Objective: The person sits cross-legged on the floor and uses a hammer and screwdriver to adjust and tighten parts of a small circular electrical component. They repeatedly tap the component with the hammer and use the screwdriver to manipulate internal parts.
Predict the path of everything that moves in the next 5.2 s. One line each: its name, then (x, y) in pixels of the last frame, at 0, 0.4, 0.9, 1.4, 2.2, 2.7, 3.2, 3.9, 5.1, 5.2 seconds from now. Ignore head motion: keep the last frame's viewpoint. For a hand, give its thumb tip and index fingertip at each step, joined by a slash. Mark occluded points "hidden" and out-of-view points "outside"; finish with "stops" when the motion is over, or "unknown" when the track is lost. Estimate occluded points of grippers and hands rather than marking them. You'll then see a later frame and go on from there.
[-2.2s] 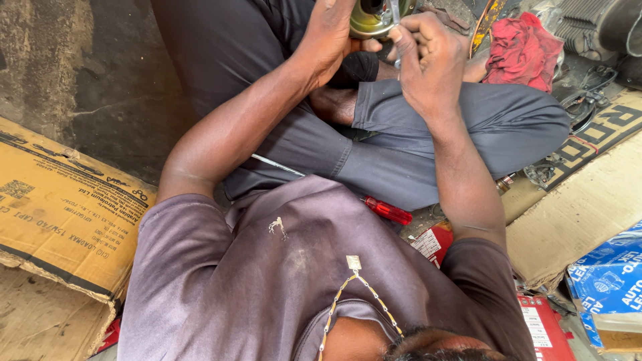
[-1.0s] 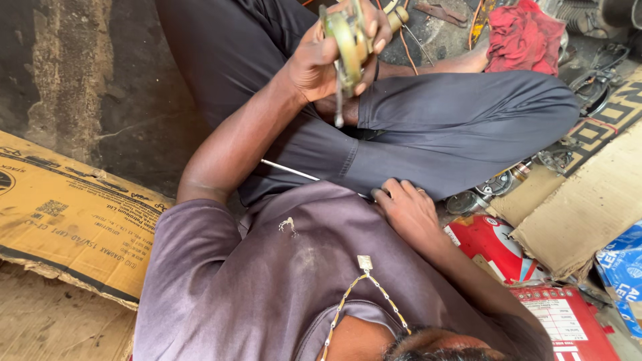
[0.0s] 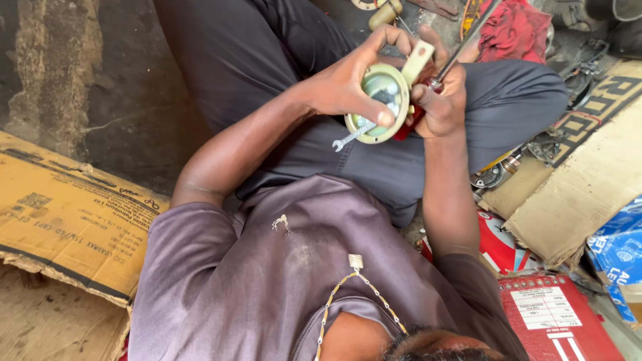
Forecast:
round metal horn housing with bracket: (379, 102) (382, 94) (386, 69) (394, 58) (410, 36) (384, 2) outside (375, 10) (367, 41) (367, 41)
long red-handled screwdriver: (444, 70) (445, 68) (460, 64) (462, 64) (478, 58) (454, 75) (440, 76) (438, 93) (411, 145) (413, 144)
small silver wrench: (356, 133) (346, 118) hidden hidden hidden hidden hidden hidden hidden hidden
left hand: (392, 122)/(408, 50) (392, 117)/(383, 40) (395, 84)/(370, 44) (380, 79)/(398, 63) (406, 26)/(414, 25) outside outside (373, 17)/outside (364, 43)/(363, 32) (365, 42)/(365, 30)
right hand: (416, 87)/(418, 33) (419, 87)/(428, 54) (423, 66)/(439, 46) (432, 57)/(444, 39) (459, 51)/(463, 33) (452, 133)/(463, 102) (452, 143)/(462, 107) (462, 166)/(468, 129) (432, 195)/(419, 175) (433, 199)/(426, 175)

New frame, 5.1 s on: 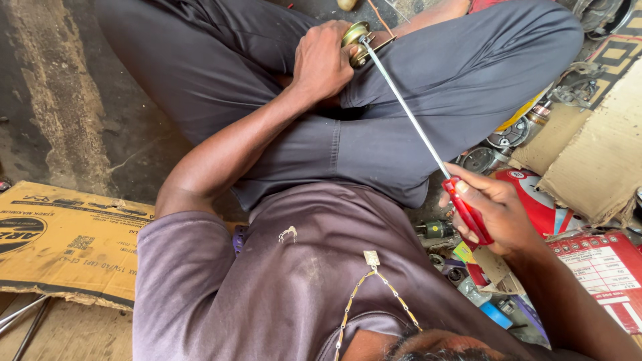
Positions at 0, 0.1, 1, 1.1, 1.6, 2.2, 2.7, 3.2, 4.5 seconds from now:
long red-handled screwdriver: (426, 142) (428, 140) (427, 143) (429, 141) (439, 132) (427, 138) (428, 132) (427, 133) (432, 139)
left hand: (353, 48)/(350, 37) (354, 47)/(351, 34) (355, 49)/(353, 32) (355, 50)/(350, 38) (354, 49)/(351, 31) (358, 52)/(353, 34) (355, 54)/(357, 37) (356, 50)/(357, 33) (358, 47)/(361, 29)
right hand: (463, 190)/(447, 168) (464, 194)/(454, 167) (473, 187)/(451, 180) (476, 188)/(457, 175) (466, 196)/(476, 171) (461, 196)/(464, 172) (465, 189)/(468, 164) (468, 190)/(467, 166) (472, 182)/(450, 174)

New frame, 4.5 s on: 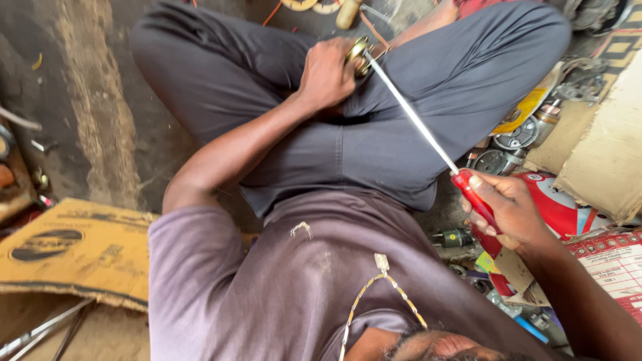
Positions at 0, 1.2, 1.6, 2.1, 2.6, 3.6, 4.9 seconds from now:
round metal horn housing with bracket: (359, 57) (369, 5) outside outside outside outside outside
long red-handled screwdriver: (431, 141) (364, 157) stops
left hand: (355, 60)/(357, 45) (363, 50)/(376, 20) (321, 6)/outside (344, 0)/outside (357, 17)/outside outside outside
right hand: (474, 179)/(453, 175) outside outside outside outside outside outside

